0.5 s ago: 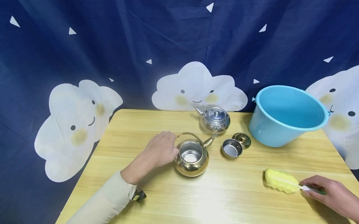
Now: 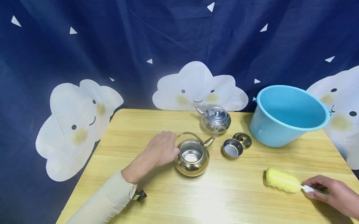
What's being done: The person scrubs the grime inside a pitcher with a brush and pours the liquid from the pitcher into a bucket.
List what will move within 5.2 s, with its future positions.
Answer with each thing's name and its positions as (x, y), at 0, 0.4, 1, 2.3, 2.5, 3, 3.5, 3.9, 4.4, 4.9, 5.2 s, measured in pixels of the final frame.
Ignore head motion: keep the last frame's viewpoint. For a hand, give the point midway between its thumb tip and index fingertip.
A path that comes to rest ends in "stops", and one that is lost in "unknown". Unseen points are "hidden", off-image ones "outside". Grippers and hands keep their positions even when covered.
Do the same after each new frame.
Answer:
yellow sponge brush with green handle: (305, 188) (299, 187) (289, 172) (258, 150) (253, 149) (239, 146) (229, 146) (225, 146) (219, 147) (217, 149) (216, 149)
right hand: (305, 190) (301, 189) (291, 175) (258, 153) (252, 150) (237, 146) (227, 145) (227, 142) (218, 147) stops

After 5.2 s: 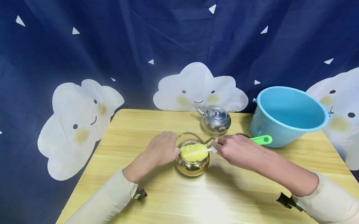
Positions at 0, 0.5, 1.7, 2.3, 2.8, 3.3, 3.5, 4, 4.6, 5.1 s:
yellow sponge brush with green handle: (217, 149) (216, 148) (214, 136) (217, 138) (219, 142) (221, 144) (224, 147) (231, 150) (246, 157) (253, 162)
right hand: (217, 148) (222, 149) (217, 136) (219, 139) (221, 142) (222, 146) (224, 148) (230, 151) (244, 157) (251, 161)

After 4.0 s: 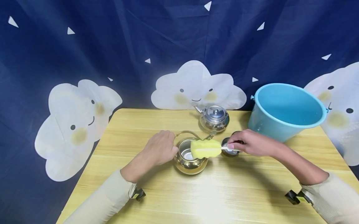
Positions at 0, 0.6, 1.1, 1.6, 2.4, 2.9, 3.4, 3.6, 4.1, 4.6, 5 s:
yellow sponge brush with green handle: (229, 148) (244, 155) (251, 160) (254, 164) stops
right hand: (228, 149) (242, 155) (249, 159) (251, 163) (251, 165) (251, 157) (239, 143) (231, 139) (219, 137) (211, 135) (209, 136)

